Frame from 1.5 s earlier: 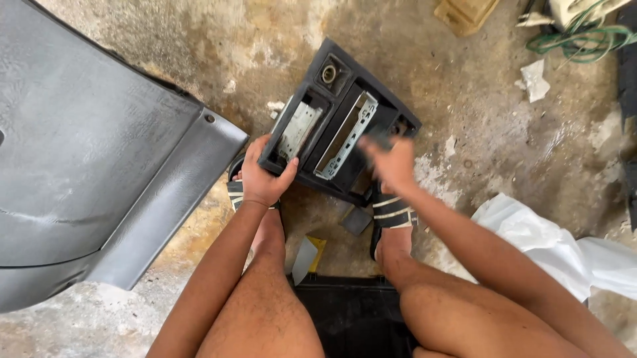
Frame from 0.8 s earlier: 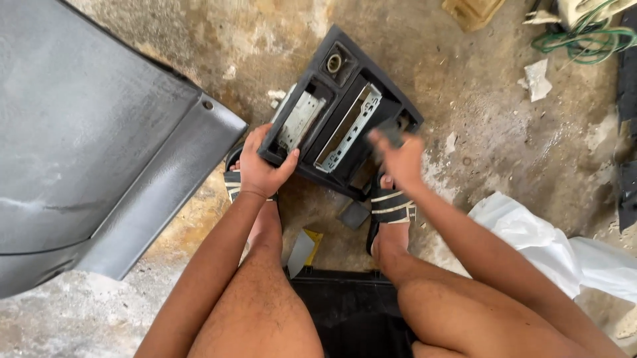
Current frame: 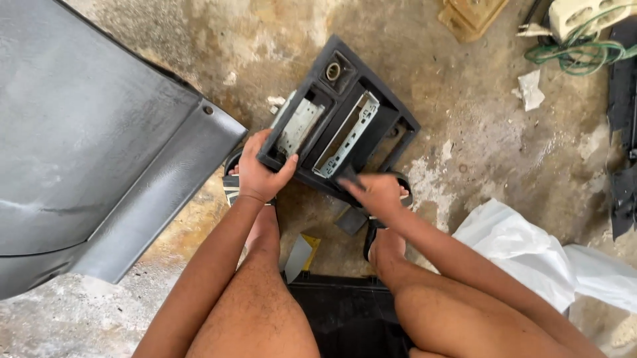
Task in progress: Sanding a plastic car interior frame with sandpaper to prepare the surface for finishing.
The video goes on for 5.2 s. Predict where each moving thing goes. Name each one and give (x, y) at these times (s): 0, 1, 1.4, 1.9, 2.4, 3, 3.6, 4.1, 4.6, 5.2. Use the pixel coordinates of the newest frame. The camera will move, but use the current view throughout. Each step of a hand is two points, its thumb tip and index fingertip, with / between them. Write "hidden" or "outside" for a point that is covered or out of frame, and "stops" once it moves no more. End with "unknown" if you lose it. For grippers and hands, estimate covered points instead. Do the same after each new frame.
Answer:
folded dark sandpaper piece: (348, 176) (351, 176) (368, 157) (350, 177) (372, 148) (353, 171) (386, 123) (385, 135) (350, 174) (393, 127)
right hand: (343, 182)/(365, 197) (341, 178)/(351, 194) (355, 159)/(373, 173) (344, 183)/(363, 195) (360, 158)/(384, 172) (345, 176)/(367, 188) (371, 125)/(392, 144) (361, 133)/(376, 155) (335, 181)/(345, 192) (385, 126)/(388, 145)

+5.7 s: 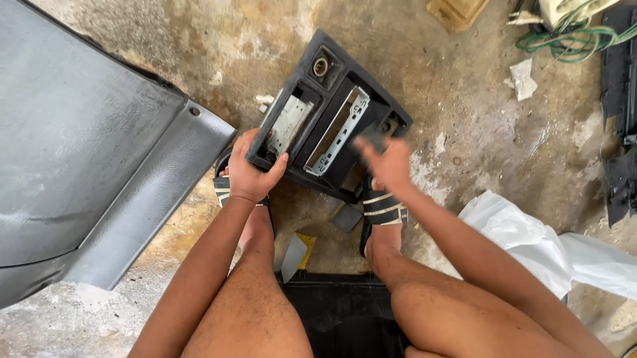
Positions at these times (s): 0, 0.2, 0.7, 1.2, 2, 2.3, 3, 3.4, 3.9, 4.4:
folded dark sandpaper piece: (369, 138) (359, 150) (383, 115) (384, 117) (377, 136) (376, 116) (362, 129) (373, 112) (372, 112) (360, 135)
right hand: (348, 138)/(366, 164) (343, 157)/(358, 174) (370, 116)/(378, 124) (379, 125)/(397, 107) (365, 144)/(361, 135) (376, 134)/(373, 126) (360, 139)/(358, 133) (372, 120)/(373, 115) (373, 120)/(375, 116) (362, 148)/(359, 141)

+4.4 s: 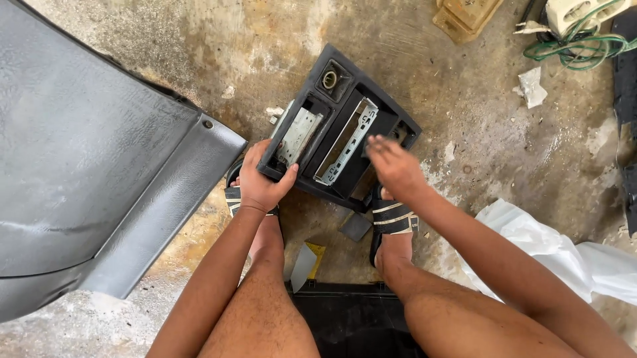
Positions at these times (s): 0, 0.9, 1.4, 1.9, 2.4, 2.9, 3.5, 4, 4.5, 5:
folded dark sandpaper piece: (368, 145) (361, 156) (373, 145) (354, 170) (355, 184) (323, 188) (337, 203) (330, 198) (331, 192) (330, 189)
right hand: (371, 159)/(368, 152) (370, 169)/(363, 158) (373, 153)/(369, 144) (359, 178)/(356, 171) (347, 183)/(349, 177) (317, 191)/(315, 182) (336, 206)/(331, 201) (328, 194)/(320, 188) (336, 201)/(331, 197) (337, 204)/(332, 197)

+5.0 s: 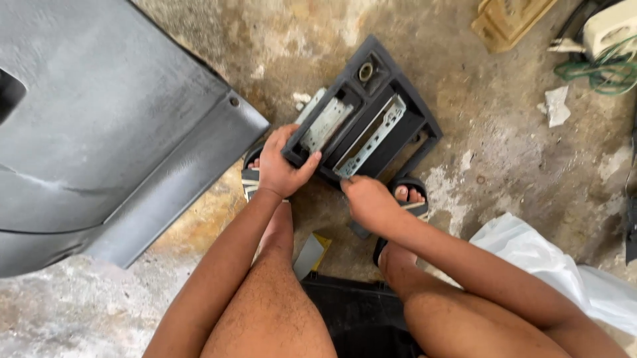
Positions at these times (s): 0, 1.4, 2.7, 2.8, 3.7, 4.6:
folded dark sandpaper piece: (345, 182) (328, 173) (354, 199) (348, 193) (350, 189) (344, 190)
right hand: (351, 198)/(347, 190) (338, 184)/(325, 173) (363, 207)/(347, 197) (355, 201)/(337, 192) (354, 199)/(341, 192) (346, 199)/(338, 194)

